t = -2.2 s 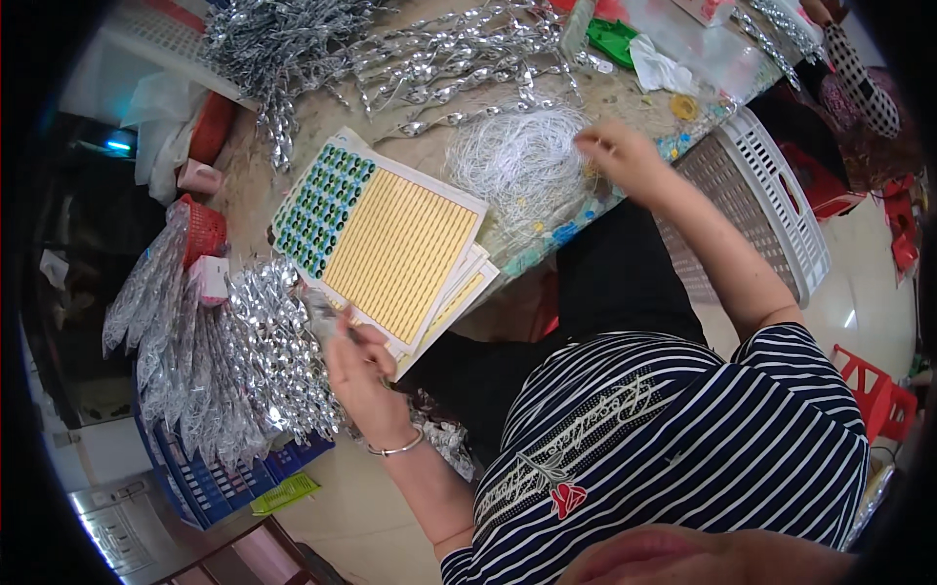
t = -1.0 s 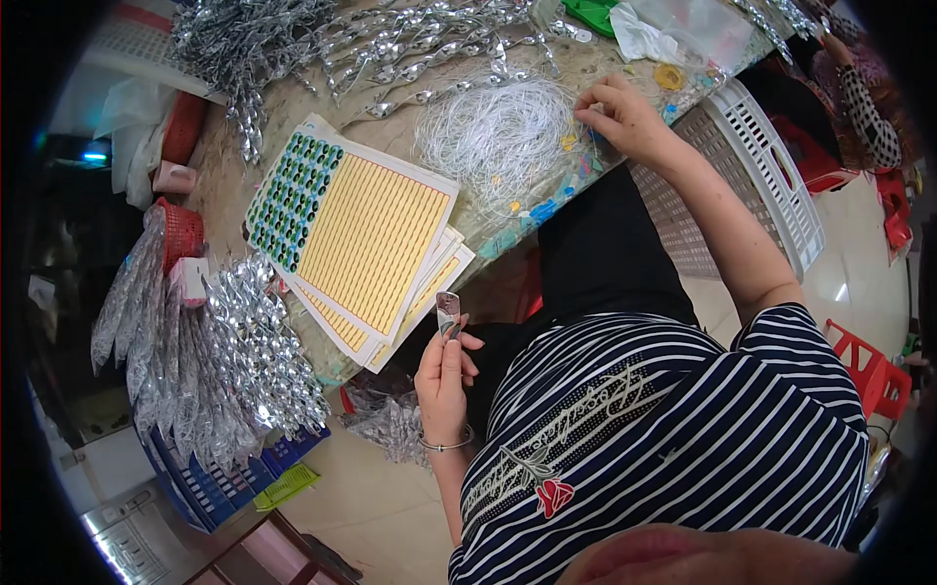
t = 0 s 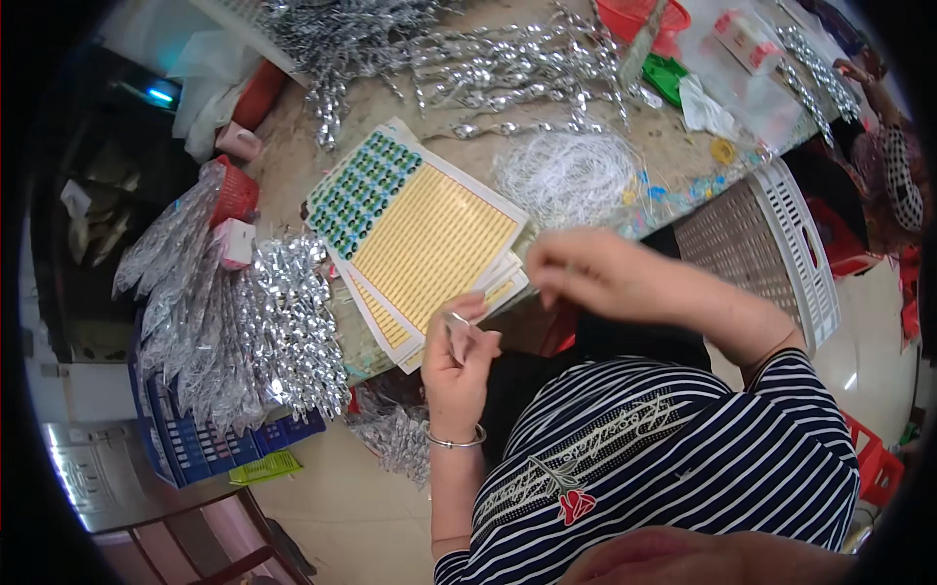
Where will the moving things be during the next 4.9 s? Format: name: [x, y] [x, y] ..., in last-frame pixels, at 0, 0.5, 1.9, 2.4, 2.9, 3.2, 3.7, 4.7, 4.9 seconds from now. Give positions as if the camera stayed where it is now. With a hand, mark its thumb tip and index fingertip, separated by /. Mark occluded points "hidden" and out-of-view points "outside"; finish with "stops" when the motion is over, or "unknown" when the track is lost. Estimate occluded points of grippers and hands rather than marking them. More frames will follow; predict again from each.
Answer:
twisted silver spiral ornament: [461, 336] [460, 358] [462, 316] [479, 314] [476, 315] [478, 316] [495, 325] [508, 361] [521, 369]
thin white string: [524, 260] [513, 323] [497, 313] [487, 303] [488, 300] [492, 300] [492, 306] [493, 341] [498, 345]
left hand: [490, 329]/[469, 295] [487, 353]/[491, 347] [465, 337]/[473, 311] [490, 342]/[474, 306] [490, 344]/[471, 310] [493, 343]/[473, 309] [509, 349]/[483, 305] [516, 367]/[516, 337] [521, 352]/[528, 340]
right hand: [541, 279]/[542, 280] [540, 297]/[544, 298] [520, 301]/[518, 305] [509, 305]/[509, 299] [513, 298]/[515, 295] [516, 296]/[518, 293] [506, 307]/[511, 302] [497, 336]/[500, 337] [499, 341]/[500, 341]

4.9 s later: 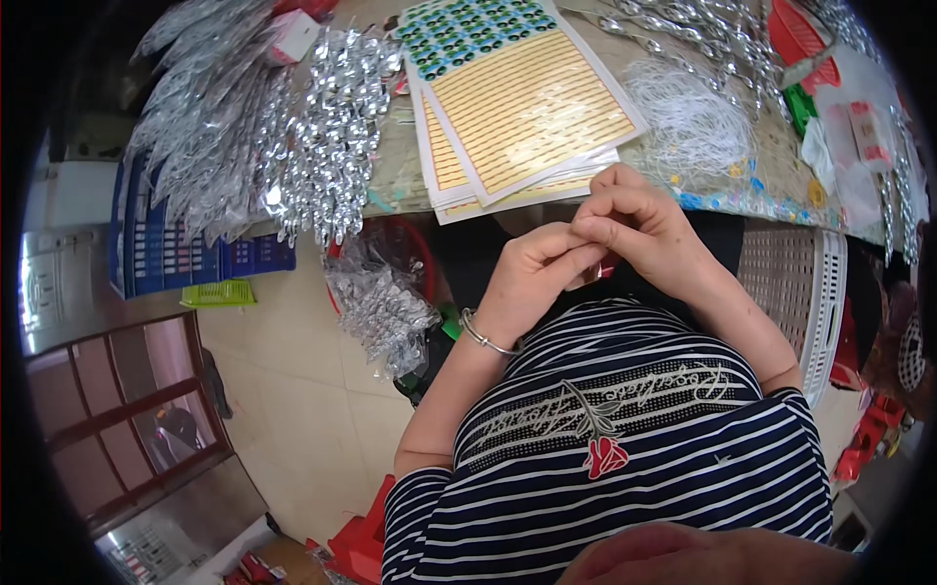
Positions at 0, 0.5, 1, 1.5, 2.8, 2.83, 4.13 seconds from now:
twisted silver spiral ornament: [586, 272] [507, 269] hidden hidden [468, 281] [468, 280] hidden
thin white string: [579, 233] [575, 249] [608, 226] [586, 221] [585, 250] [585, 250] [587, 224]
left hand: [595, 253]/[605, 245] [512, 240]/[524, 239] [556, 243]/[571, 239] [576, 237]/[589, 233] [586, 271]/[598, 274] [586, 271]/[598, 274] [574, 238]/[577, 226]
right hand: [585, 229]/[584, 230] [635, 239]/[637, 234] [644, 209]/[640, 217] [604, 206]/[607, 206] [582, 229]/[584, 231] [582, 229]/[584, 232] [613, 204]/[595, 209]

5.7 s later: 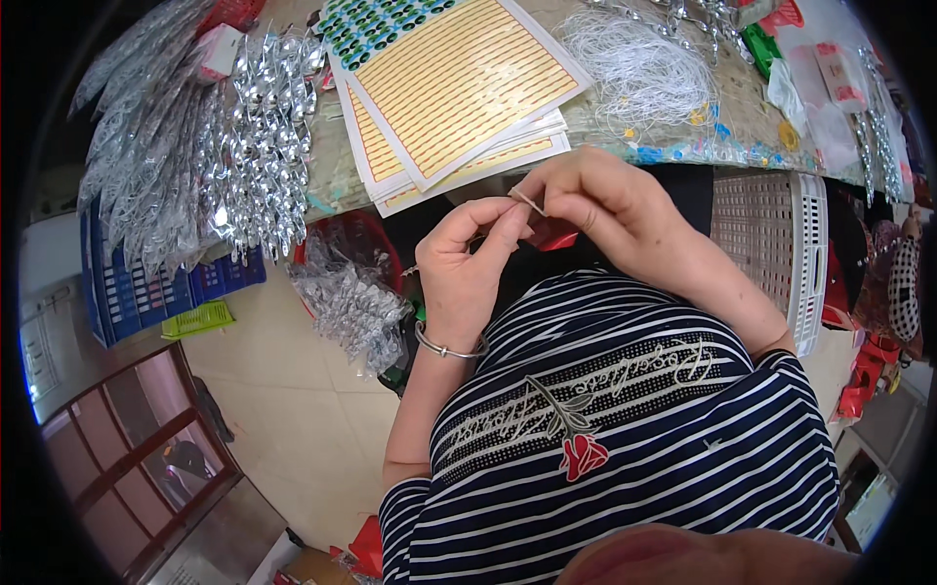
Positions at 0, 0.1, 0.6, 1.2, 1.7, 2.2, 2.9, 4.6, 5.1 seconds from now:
right hand: [553, 204]/[561, 209] [540, 224]/[547, 215] [546, 211]/[553, 204] [529, 198]/[533, 196] [540, 210]/[537, 196] [542, 211]/[539, 194] [540, 207]/[537, 194] [540, 214]/[542, 208] [539, 202]/[540, 211]

